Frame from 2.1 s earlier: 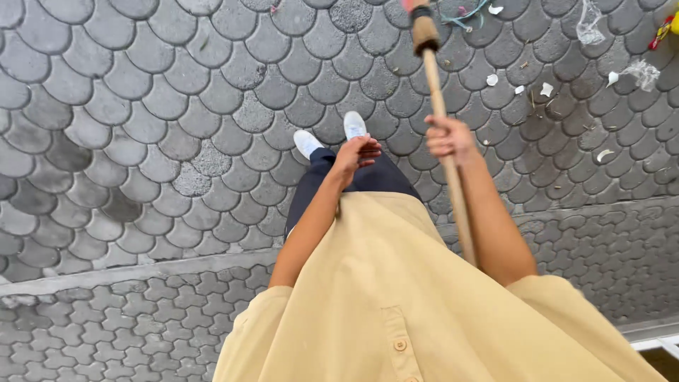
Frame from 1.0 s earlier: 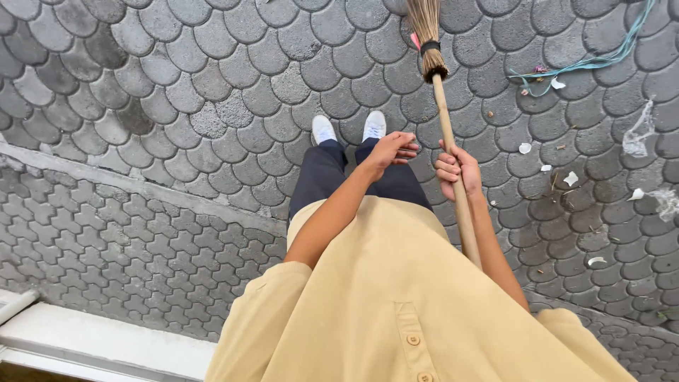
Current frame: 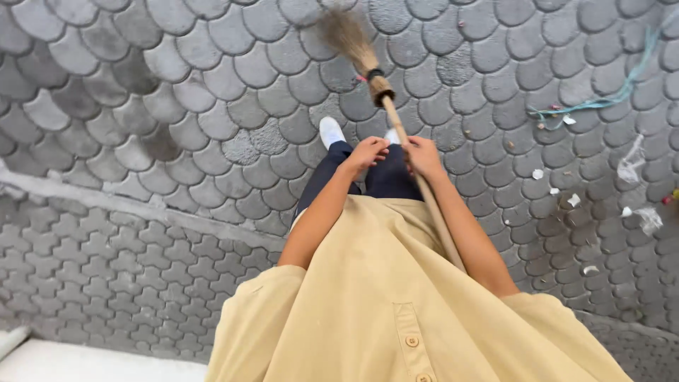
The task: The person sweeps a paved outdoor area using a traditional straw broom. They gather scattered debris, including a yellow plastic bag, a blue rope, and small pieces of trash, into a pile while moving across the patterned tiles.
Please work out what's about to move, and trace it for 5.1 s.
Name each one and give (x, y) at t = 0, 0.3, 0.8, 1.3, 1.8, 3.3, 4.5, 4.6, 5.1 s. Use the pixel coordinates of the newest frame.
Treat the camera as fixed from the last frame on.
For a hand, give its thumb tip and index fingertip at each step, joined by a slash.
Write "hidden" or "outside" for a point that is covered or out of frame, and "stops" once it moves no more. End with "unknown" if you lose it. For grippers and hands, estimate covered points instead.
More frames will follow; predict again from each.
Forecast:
straw broom with wooden handle: (394, 117) (389, 104) (355, 53) outside outside outside outside outside outside
left hand: (389, 143)/(386, 145) (380, 116)/(383, 124) (353, 72)/(354, 79) (407, 16)/(405, 37) (300, 3)/(307, 18) outside outside outside outside
right hand: (404, 147)/(403, 145) (402, 144)/(400, 141) (370, 78)/(368, 79) (440, 41)/(445, 47) outside/(329, 3) outside outside outside outside

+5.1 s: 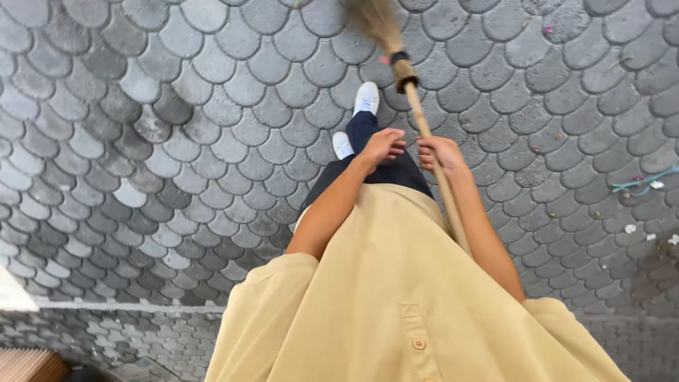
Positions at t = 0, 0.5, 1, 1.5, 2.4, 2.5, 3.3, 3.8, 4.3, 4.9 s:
straw broom with wooden handle: (418, 112) (365, 75) (345, 52) (264, 4) outside outside outside outside outside outside
left hand: (400, 134)/(398, 135) (364, 96)/(371, 102) (318, 77)/(321, 83) (283, 20)/(289, 29) outside outside outside outside outside outside
right hand: (415, 143)/(415, 142) (378, 123)/(383, 123) (346, 83)/(348, 83) (275, 56)/(281, 58) outside outside outside outside outside outside

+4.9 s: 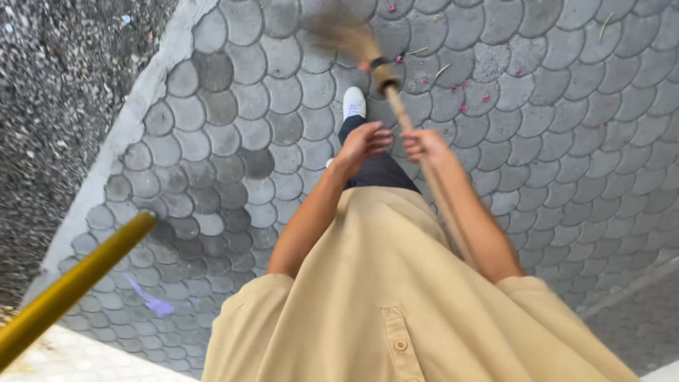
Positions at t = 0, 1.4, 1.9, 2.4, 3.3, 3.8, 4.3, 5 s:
straw broom with wooden handle: (401, 112) (378, 53) (240, 205) (379, 14) (385, 89) (449, 96) (487, 91) (526, 130)
left hand: (375, 128)/(379, 128) (348, 80)/(340, 87) (192, 212)/(186, 201) (337, 44)/(329, 29) (342, 110)/(327, 83) (418, 115)/(405, 104) (454, 101)/(432, 96) (476, 139)/(458, 130)
right hand: (401, 135)/(402, 137) (342, 80)/(350, 81) (204, 200)/(213, 198) (350, 60)/(350, 67) (361, 117)/(359, 112) (400, 97)/(399, 95) (475, 78)/(472, 75) (525, 126)/(525, 119)

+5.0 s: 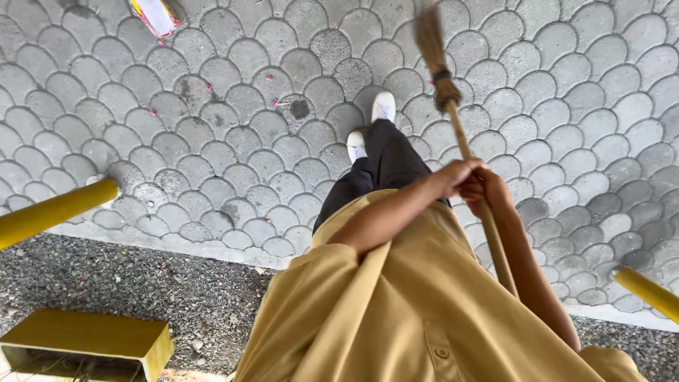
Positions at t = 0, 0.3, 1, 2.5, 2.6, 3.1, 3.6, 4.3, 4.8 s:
straw broom with wooden handle: (458, 129) (417, 110) (533, 47) outside outside outside outside outside outside
left hand: (484, 165)/(478, 175) (449, 133)/(448, 142) (539, 91)/(535, 102) outside outside outside outside outside outside
right hand: (474, 167)/(471, 175) (453, 125)/(454, 131) (541, 86)/(539, 78) outside outside outside outside outside outside

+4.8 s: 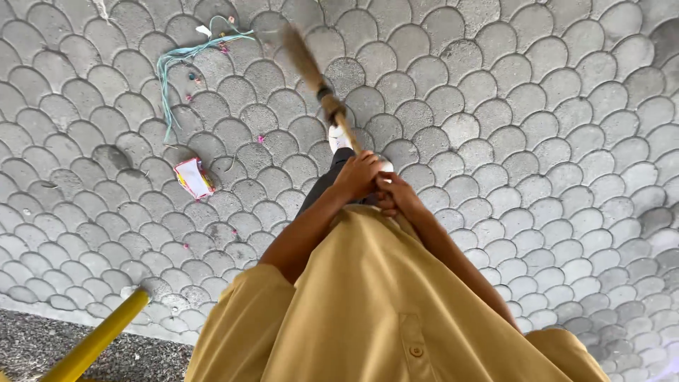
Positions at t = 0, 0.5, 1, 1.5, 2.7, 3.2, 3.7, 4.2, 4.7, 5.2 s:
straw broom with wooden handle: (347, 134) (474, 90) (315, 29) outside outside outside outside outside outside outside
left hand: (381, 181)/(381, 172) (484, 137)/(483, 135) (357, 70)/(354, 64) (483, 8)/(487, 8) outside outside outside outside outside outside
right hand: (381, 181)/(382, 174) (482, 131)/(480, 130) (353, 64)/(356, 63) outside outside outside outside outside outside outside

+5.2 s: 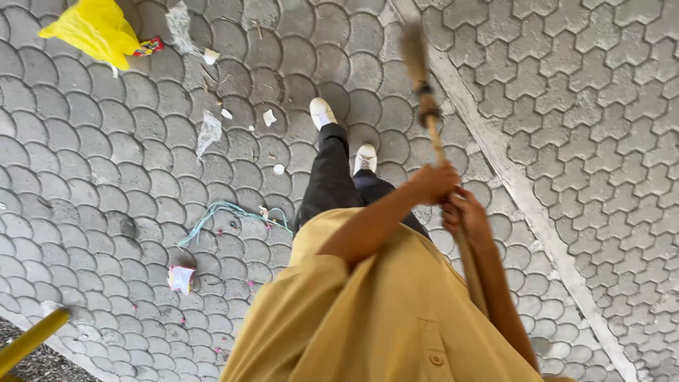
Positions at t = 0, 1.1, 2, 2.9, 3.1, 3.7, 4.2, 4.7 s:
straw broom with wooden handle: (436, 141) (389, 30) outside outside outside outside (463, 35) outside
left hand: (442, 191)/(450, 188) (403, 63)/(407, 68) outside outside outside outside outside/(464, 9) outside
right hand: (448, 193)/(451, 184) (414, 64)/(410, 66) outside outside outside outside outside outside

